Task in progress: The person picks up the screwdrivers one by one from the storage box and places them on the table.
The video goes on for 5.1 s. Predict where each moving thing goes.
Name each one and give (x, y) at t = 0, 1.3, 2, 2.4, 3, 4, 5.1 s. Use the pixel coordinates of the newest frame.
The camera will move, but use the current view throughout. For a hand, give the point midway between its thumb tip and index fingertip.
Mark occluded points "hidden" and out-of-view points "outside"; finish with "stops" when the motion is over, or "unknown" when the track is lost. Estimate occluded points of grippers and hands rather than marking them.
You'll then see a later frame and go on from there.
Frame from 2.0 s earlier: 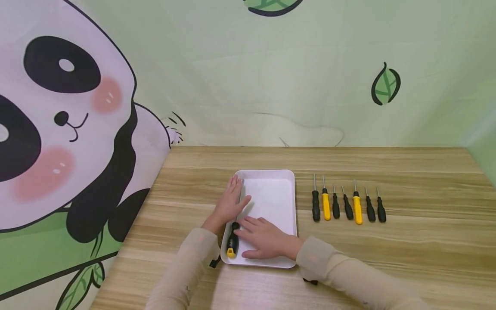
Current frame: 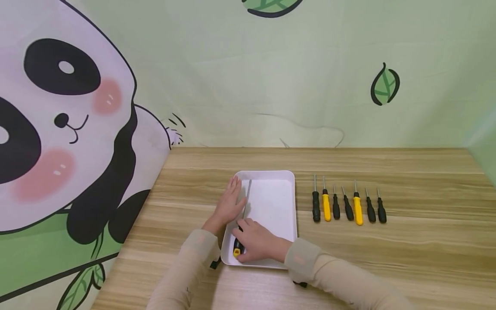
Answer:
long screwdriver with black and yellow handle: (241, 227) (252, 227) (256, 225) (256, 224) (259, 221) (269, 217) (284, 209)
right hand: (235, 239) (244, 239) (248, 240) (249, 238) (252, 235) (262, 230) (276, 223)

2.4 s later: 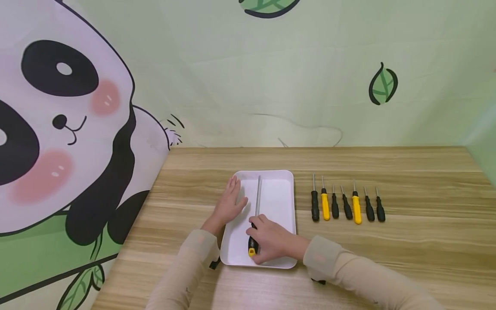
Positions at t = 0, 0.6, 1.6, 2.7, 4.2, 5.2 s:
long screwdriver with black and yellow handle: (255, 224) (258, 221) (268, 217) (283, 209) (311, 206) (333, 206)
right hand: (248, 238) (251, 235) (261, 230) (276, 223) (300, 220) (320, 221)

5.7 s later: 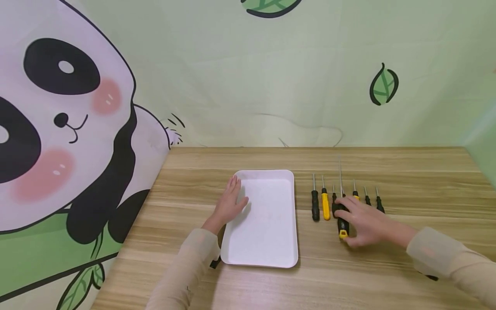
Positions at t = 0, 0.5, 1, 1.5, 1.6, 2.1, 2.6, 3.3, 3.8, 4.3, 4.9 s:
long screwdriver with black and yellow handle: (342, 206) (350, 205) (360, 205) (370, 204) (372, 204) (378, 206) (384, 207) (394, 211) stops
right hand: (329, 221) (337, 219) (346, 219) (354, 219) (355, 219) (360, 219) (367, 221) (375, 226) (378, 228) stops

